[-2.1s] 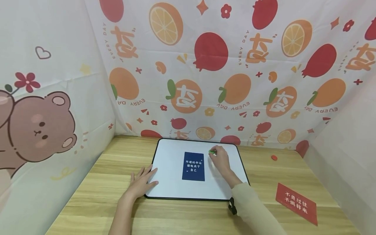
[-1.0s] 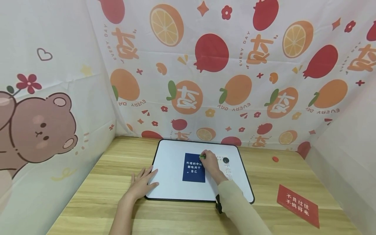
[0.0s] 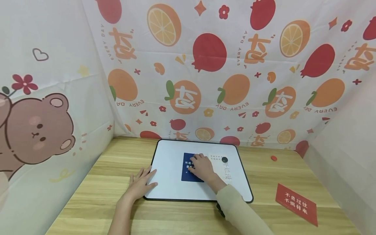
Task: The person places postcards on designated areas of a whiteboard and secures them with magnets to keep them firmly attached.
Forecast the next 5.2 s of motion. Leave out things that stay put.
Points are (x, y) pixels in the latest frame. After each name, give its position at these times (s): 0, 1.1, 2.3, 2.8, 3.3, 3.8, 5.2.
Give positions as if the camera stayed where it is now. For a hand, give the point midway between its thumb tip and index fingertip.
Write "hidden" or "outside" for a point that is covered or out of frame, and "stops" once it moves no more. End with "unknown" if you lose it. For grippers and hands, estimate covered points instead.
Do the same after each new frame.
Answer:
right hand: (179, 164) (178, 167) (201, 165) (214, 166) (231, 169) (246, 170) (266, 166)

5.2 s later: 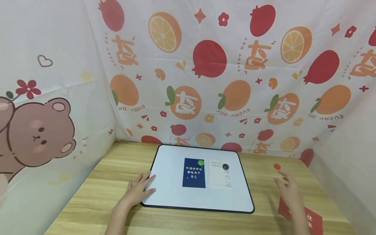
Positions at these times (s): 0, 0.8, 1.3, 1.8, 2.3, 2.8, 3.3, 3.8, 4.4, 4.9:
red postcard: (303, 217) (303, 217) (296, 214) (298, 217) (298, 215) (293, 208) (284, 201) (274, 196) (265, 190) (258, 187)
right hand: (268, 174) (285, 202) (283, 212) (289, 211) (294, 205) (293, 200) (287, 197) (275, 193) (269, 188) (262, 185)

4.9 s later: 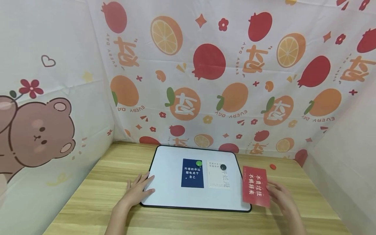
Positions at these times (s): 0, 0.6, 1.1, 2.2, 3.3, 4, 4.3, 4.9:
red postcard: (256, 186) (247, 181) (231, 178) (214, 173) (204, 172) (197, 171) (195, 171) (191, 170)
right hand: (259, 184) (250, 179) (234, 176) (215, 170) (206, 168) (199, 167) (196, 167) (193, 167)

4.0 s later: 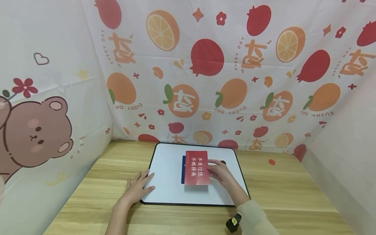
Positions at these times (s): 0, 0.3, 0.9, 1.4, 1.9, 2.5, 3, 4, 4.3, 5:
red postcard: (197, 168) (194, 168) (191, 167) (188, 166) (184, 166) (180, 166) (177, 165) (173, 167) stops
right hand: (198, 164) (196, 165) (193, 164) (190, 164) (187, 163) (182, 162) (179, 162) (174, 163) (172, 164) (171, 165)

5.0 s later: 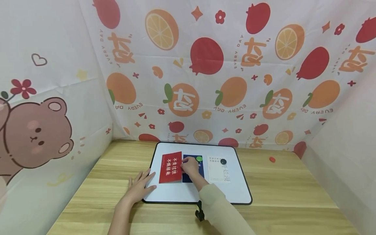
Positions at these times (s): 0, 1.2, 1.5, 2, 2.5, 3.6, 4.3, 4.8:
right hand: (171, 164) (170, 166) (170, 167) (171, 165) (179, 160) (220, 153) (245, 158) (254, 162)

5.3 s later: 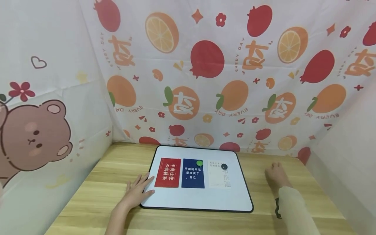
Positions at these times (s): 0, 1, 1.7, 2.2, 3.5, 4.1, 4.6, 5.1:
red round magnet: hidden hidden (272, 171) (271, 172) hidden (264, 165) (259, 165) (255, 165)

